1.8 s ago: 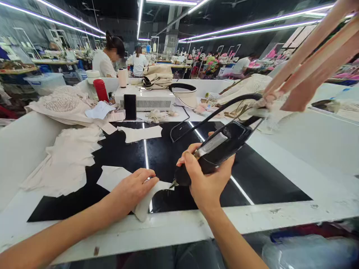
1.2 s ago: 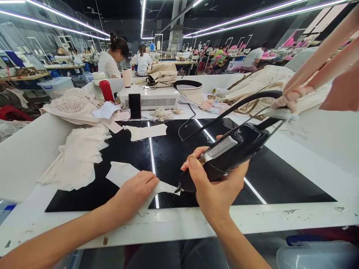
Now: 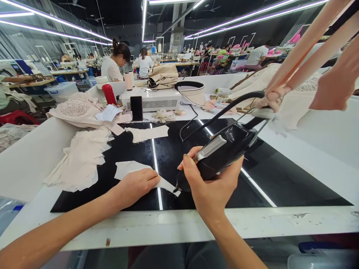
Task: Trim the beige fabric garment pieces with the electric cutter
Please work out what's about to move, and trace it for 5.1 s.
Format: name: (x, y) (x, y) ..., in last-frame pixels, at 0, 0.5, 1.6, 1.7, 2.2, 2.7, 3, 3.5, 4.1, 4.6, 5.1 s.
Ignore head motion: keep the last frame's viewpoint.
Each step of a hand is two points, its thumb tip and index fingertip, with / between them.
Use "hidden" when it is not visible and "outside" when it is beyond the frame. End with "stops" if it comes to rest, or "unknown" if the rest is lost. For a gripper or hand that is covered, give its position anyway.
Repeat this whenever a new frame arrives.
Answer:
black electric cutter: (219, 152) (220, 156) (199, 138) (197, 138) (202, 143) (202, 143) (197, 138) (195, 139) (195, 140) (192, 137) (183, 141)
left hand: (151, 181)/(157, 184) (165, 214)/(168, 187) (168, 218)/(167, 189) (168, 218)/(168, 188) (164, 206)/(165, 188) (162, 216)/(163, 190) (162, 219)/(162, 190) (162, 219)/(162, 191) (160, 218)/(161, 191) (160, 219)/(161, 191) (158, 213)/(163, 191)
right hand: (182, 154)/(208, 148) (182, 155)/(208, 150) (172, 140)/(191, 136) (171, 140)/(189, 136) (171, 146)/(193, 142) (170, 146)/(194, 141) (169, 141)/(190, 138) (166, 143)/(187, 138) (166, 143)/(187, 138) (165, 140)/(186, 135) (163, 141)/(178, 138)

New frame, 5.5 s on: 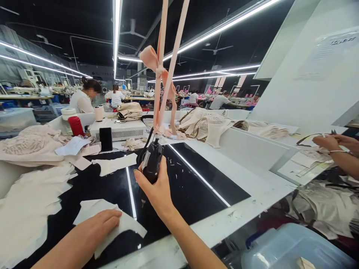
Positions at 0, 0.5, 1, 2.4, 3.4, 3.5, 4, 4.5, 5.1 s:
black electric cutter: (151, 163) (170, 167) (166, 180) (161, 178) (160, 179) (160, 178) (155, 173) (152, 172) (148, 171)
beige fabric piece: (109, 220) (110, 216) (113, 227) (112, 231) (107, 225) (107, 225) (106, 223) (106, 223) (107, 227)
left hand: (99, 230)/(122, 222) (122, 210)/(120, 211) (117, 207)/(117, 214) (116, 222)/(118, 225) (124, 243)/(133, 232) (123, 243)/(133, 234) (123, 242)/(132, 234) (122, 240)/(133, 232) (125, 253)/(133, 233)
right hand: (136, 170)/(147, 157) (149, 176)/(164, 164) (145, 186)/(158, 176) (137, 189)/(152, 177) (137, 188)/(154, 178) (137, 188)/(154, 178) (135, 180)/(149, 171) (132, 180)/(147, 171) (127, 181)/(141, 173)

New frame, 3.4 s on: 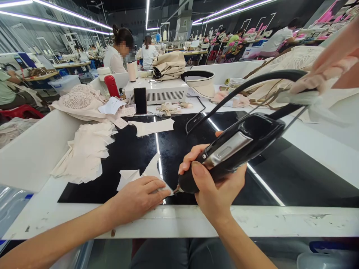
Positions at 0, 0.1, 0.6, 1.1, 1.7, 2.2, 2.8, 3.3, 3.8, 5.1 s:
black electric cutter: (231, 151) (230, 150) (215, 140) (207, 138) (199, 137) (202, 138) (193, 131) (188, 128) (188, 130) (182, 124)
beige fabric piece: (146, 179) (146, 179) (145, 178) (145, 178) (146, 181) (150, 186) (150, 187) (150, 187) (147, 191) (148, 191)
left hand: (161, 197)/(170, 192) (160, 197)/(170, 193) (161, 197)/(169, 194) (160, 195)/(170, 192) (162, 204)/(170, 193) (156, 197)/(160, 186) (156, 198)/(161, 186) (157, 198)/(161, 187) (150, 172)/(158, 173) (150, 194)/(158, 180)
right hand: (189, 156)/(214, 149) (191, 157)/(214, 148) (185, 146)/(205, 138) (180, 145)/(201, 138) (171, 146)/(193, 140) (172, 148)/(197, 136) (168, 142)/(190, 132) (165, 140)/(186, 132) (164, 141)/(187, 135) (163, 132)/(185, 124)

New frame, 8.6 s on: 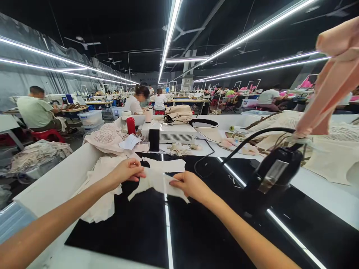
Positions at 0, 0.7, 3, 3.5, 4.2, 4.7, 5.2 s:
beige fabric piece: (157, 182) (163, 165) (173, 170) (169, 169) (165, 167) stops
left hand: (149, 167)/(139, 169) (151, 171)/(151, 173) unknown
right hand: (172, 182)/(173, 190) (180, 164)/(172, 159) (173, 167)/(174, 167) unknown

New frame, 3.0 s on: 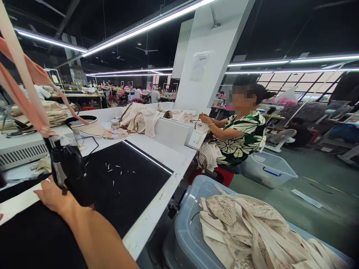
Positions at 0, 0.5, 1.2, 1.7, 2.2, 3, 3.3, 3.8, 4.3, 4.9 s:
beige fabric piece: (20, 202) (12, 204) outside stops

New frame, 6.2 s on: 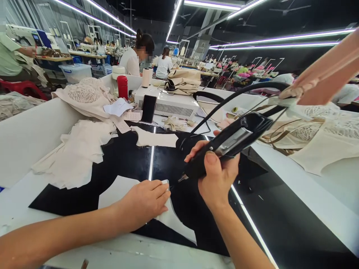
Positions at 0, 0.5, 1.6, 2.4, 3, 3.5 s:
black electric cutter: (227, 145) (221, 143) (222, 143) (223, 143) (216, 147) (215, 148)
right hand: (205, 148)/(211, 142) (196, 147)/(198, 141) (193, 149)/(198, 140) (199, 146)/(203, 139) (194, 150)/(198, 143) (194, 151)/(196, 144)

